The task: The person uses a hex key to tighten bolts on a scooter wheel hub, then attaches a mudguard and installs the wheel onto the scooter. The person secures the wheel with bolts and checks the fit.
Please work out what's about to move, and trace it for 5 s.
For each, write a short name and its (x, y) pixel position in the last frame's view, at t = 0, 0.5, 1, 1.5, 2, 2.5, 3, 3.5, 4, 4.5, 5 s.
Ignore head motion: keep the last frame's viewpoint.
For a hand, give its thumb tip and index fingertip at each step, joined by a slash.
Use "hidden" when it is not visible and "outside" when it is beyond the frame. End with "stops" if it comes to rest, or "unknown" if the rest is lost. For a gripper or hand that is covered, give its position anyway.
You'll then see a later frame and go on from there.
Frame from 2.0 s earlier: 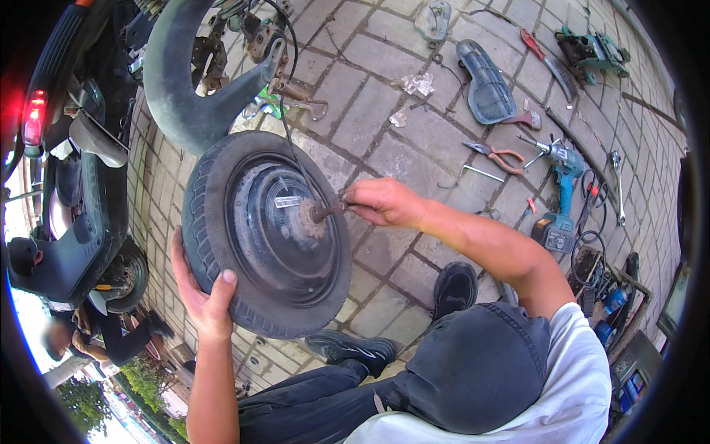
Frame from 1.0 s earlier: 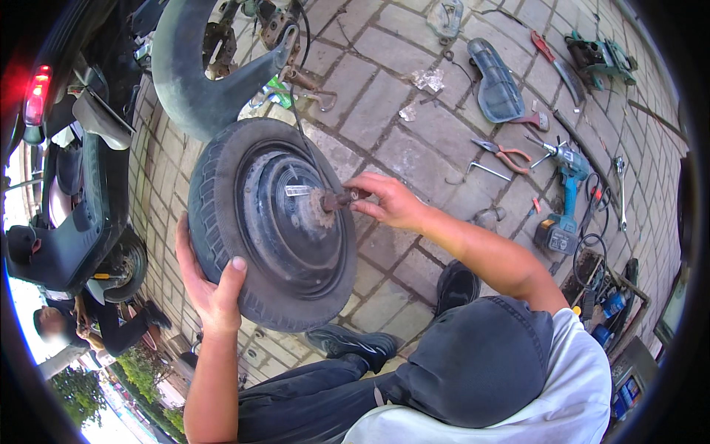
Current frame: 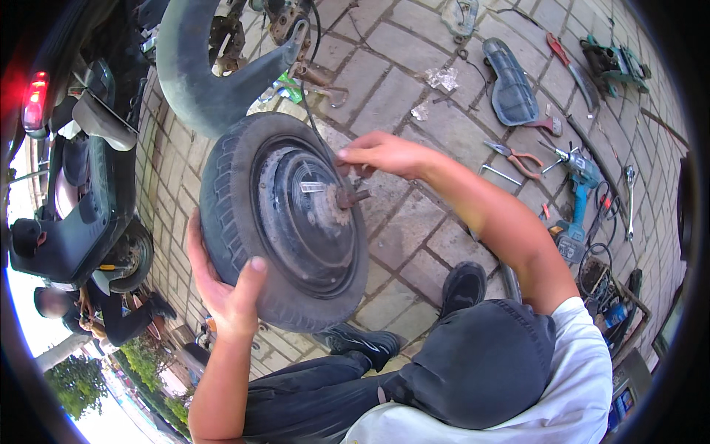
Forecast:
scooter wheel with hub motor: (284, 222) (284, 220) (284, 220) (289, 217) (282, 225) (281, 226) (288, 227) (288, 225) (283, 224) (289, 221) (301, 218)
right hand: (341, 165)/(340, 167) (345, 212)/(331, 175) (340, 207)/(337, 174) (337, 196)/(342, 171) (337, 209)/(348, 180) (337, 205)/(357, 181) (350, 184)/(364, 207) (358, 203)/(350, 198) (352, 205)/(347, 185) (364, 190)/(351, 184) (382, 159)/(366, 164)

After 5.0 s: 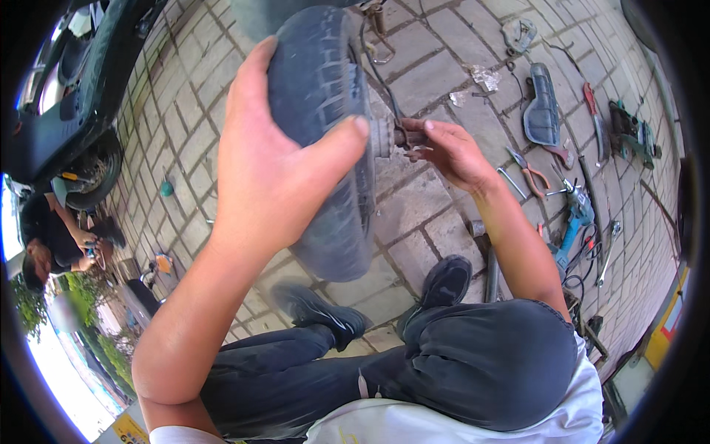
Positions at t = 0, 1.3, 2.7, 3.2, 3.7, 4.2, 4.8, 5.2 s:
scooter wheel with hub motor: (331, 150) (335, 137) (340, 130) (317, 95) (314, 81) (323, 75) (324, 50) (311, 50)
dark gray plastic mudguard: (261, 16) (261, 16) outside outside outside outside outside outside
left hand: (345, 122)/(267, 51) (309, 95)/(268, 65) (235, 38)/(258, 38) (220, 38)/(242, 37) (221, 38)/(249, 33) (218, 40)/(244, 34) (221, 41)/(247, 37) (228, 43)/(258, 40)
right hand: (426, 122)/(401, 124) (373, 198)/(381, 106) (350, 142)/(396, 94) (297, 68)/(344, 67) (273, 85)/(354, 49) (285, 26)/(350, 10) (336, 21)/(357, 31) (319, 7)/(328, 27)

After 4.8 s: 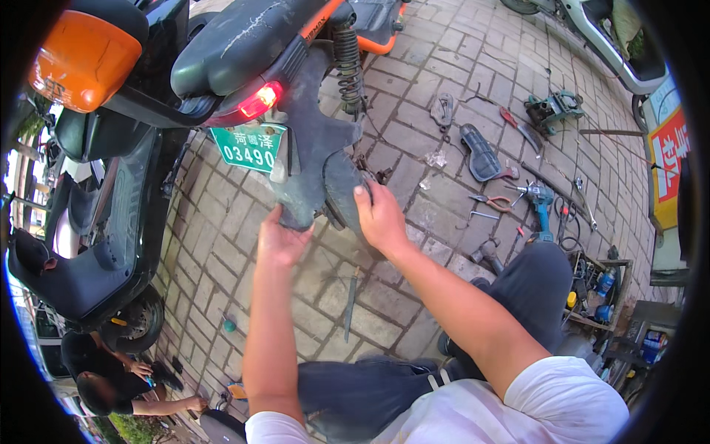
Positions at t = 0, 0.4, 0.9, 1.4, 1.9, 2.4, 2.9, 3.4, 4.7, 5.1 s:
scooter wheel with hub motor: (347, 198) (336, 198) (344, 221) (330, 234) (345, 225) (339, 227) (323, 230) (313, 211) (324, 170) (323, 159)
dark gray plastic mudguard: (307, 158) (316, 157) (313, 164) (295, 184) (307, 205) (297, 214) (284, 190) (275, 151) (295, 156) (294, 152)
left hand: (277, 205)/(292, 199) (286, 206)/(304, 201) (280, 206)/(298, 208) (261, 214)/(283, 218) (278, 207)/(297, 224) (271, 216)/(275, 236) (250, 200)/(270, 207) (243, 183)/(265, 182) (254, 146)/(273, 148) (256, 144)/(275, 148)
right hand: (356, 185)/(362, 181) (339, 175)/(342, 182) (386, 204)/(383, 214) (371, 231)/(365, 243) (369, 234)/(349, 245) (364, 239)/(344, 249) (364, 237)/(340, 245) (344, 241)/(321, 243) (332, 210)/(304, 211) (332, 199)/(311, 197)

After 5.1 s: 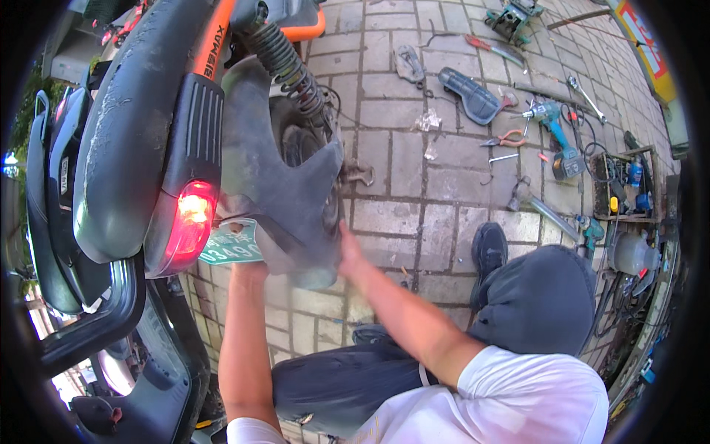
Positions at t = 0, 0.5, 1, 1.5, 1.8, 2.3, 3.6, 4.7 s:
scooter wheel with hub motor: (311, 178) (303, 168) (291, 170) (288, 179) (282, 189) stops
dark gray plastic mudguard: (277, 194) (272, 181) (263, 188) (264, 191) (259, 189) (261, 191) (253, 193) (251, 196)
left hand: (232, 212)/(254, 202) (240, 225)/(263, 204) (215, 232)/(241, 214) (223, 236)/(246, 220) (211, 245)/(230, 226) (215, 238)/(235, 219) (226, 236)/(239, 221) (230, 241)/(245, 230)
right hand: (342, 217)/(318, 224) (345, 196)/(320, 206) (334, 214)/(310, 219) (336, 206)/(315, 215) (338, 214)/(320, 224) (341, 213)/(317, 223) (334, 191)/(315, 202) (334, 198)/(315, 212)

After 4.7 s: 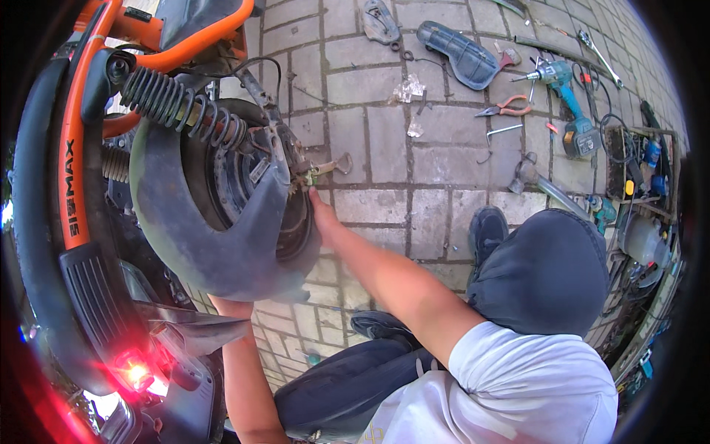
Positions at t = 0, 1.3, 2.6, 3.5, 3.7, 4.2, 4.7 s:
scooter wheel with hub motor: (253, 183) (247, 190) (252, 189) (246, 175) (249, 189) (273, 152) (291, 160)
dark gray plastic mudguard: (202, 244) (216, 268) stops
left hand: (208, 266)/(222, 248) (301, 180)/(298, 182) (311, 240)/(308, 244) (297, 210)/(296, 197) (362, 242)/(355, 233) (214, 229)/(222, 221) (265, 187)/(276, 186)
right hand: (312, 188)/(296, 203) (307, 157)/(319, 171) (296, 155)/(317, 168) (298, 157)/(316, 171) (301, 160)/(314, 171) (311, 134)/(321, 150) (370, 125)/(364, 130)

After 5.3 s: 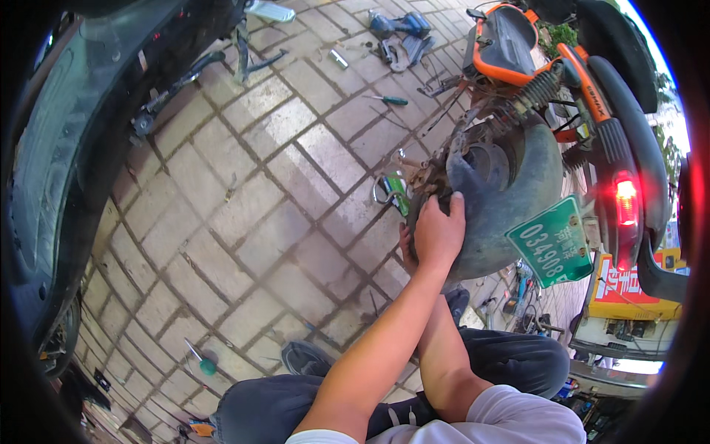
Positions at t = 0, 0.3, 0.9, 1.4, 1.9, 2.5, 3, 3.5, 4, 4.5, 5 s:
scooter wheel with hub motor: (472, 183) (466, 196) (466, 204) (466, 195) (464, 191) hidden hidden hidden hidden hidden (454, 181)
left hand: (456, 194)/(439, 200) (454, 200)/(435, 203) (436, 212)/(433, 203) (425, 214)/(428, 200) (418, 200)/(423, 204) (485, 224)/(466, 229) (444, 203)/(438, 205) (422, 160)/(425, 157) (427, 164)/(429, 152) (413, 160)/(406, 147) (401, 205)/(406, 202)
right hand: (446, 221)/(429, 210) (439, 207)/(420, 196) (439, 212)/(419, 200) (449, 238)/(429, 223) (444, 234)/(423, 218) unknown

